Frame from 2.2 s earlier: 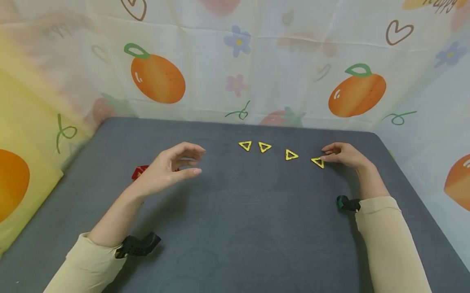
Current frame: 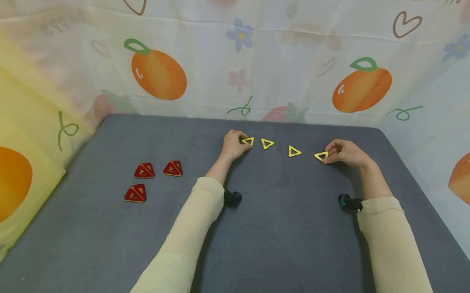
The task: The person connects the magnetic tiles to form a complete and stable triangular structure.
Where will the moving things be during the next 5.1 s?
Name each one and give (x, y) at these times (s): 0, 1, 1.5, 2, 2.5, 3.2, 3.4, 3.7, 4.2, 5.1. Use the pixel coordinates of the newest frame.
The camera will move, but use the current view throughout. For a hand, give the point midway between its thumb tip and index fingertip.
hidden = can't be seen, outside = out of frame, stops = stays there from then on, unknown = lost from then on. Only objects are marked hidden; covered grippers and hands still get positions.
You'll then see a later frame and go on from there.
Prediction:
yellow and red triangular magnetic tile: (322, 157) (274, 173) (256, 192) (257, 194) stops
yellow and red triangular magnetic tile: (249, 142) (249, 141) (248, 141) (249, 141) (249, 141) (249, 142) (249, 141) (249, 142) (249, 142) (250, 164)
right hand: (318, 157) (269, 168) (251, 187) (251, 190) (251, 190) (249, 191) (250, 191) (251, 192) stops

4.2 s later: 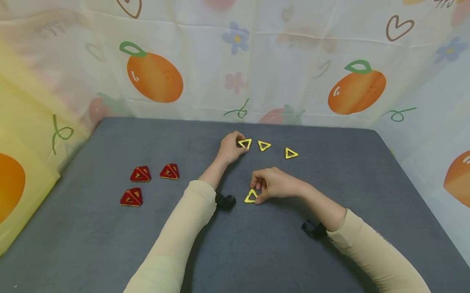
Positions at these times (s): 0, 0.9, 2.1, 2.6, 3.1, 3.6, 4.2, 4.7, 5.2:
yellow and red triangular magnetic tile: (246, 144) (247, 166) (247, 194) stops
left hand: (242, 144) (244, 165) (244, 195) stops
right hand: (249, 196) (249, 197) (250, 196) (250, 195) (250, 193) (269, 154) (263, 142) (259, 145) (259, 146)

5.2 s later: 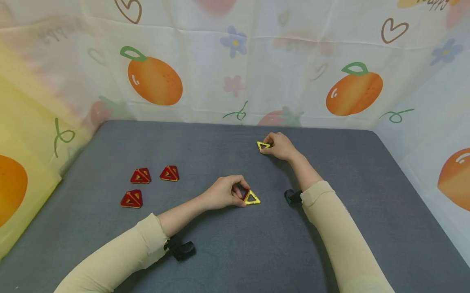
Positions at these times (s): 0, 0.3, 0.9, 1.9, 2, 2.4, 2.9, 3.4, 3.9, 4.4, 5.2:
yellow and red triangular magnetic tile: (263, 146) (263, 146) (262, 148) (260, 165) (260, 168) (259, 185) (259, 191) (257, 193) (255, 194) stops
right hand: (258, 148) (259, 148) (260, 145) (257, 164) (257, 167) (259, 184) (258, 191) (256, 194) (254, 198) stops

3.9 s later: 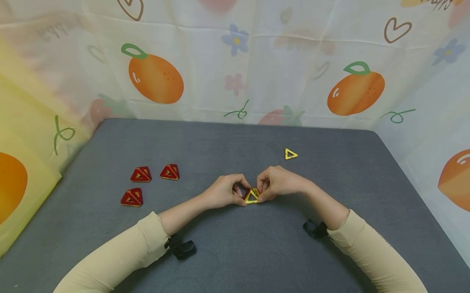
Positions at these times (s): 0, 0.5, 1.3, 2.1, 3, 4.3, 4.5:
right hand: (255, 197) (254, 198) (254, 197) (254, 198) (256, 189) (282, 151) (282, 152)

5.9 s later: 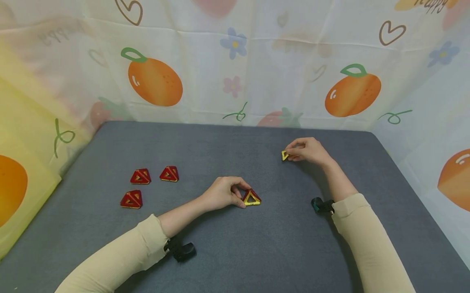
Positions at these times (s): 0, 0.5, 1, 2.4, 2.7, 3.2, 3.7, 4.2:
yellow and red triangular magnetic tile: (286, 155) (278, 161) (263, 179) (251, 198) stops
right hand: (281, 151) (275, 160) (260, 177) (250, 198) stops

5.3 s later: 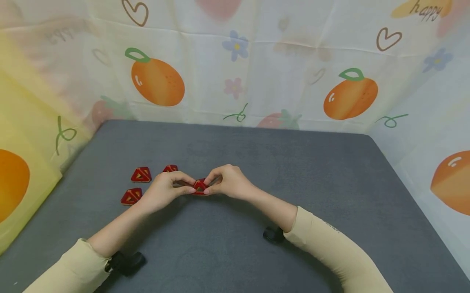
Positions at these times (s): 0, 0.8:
yellow and red triangular magnetic tile: (200, 188) (167, 190)
left hand: (193, 187) (160, 188)
right hand: (201, 189) (168, 191)

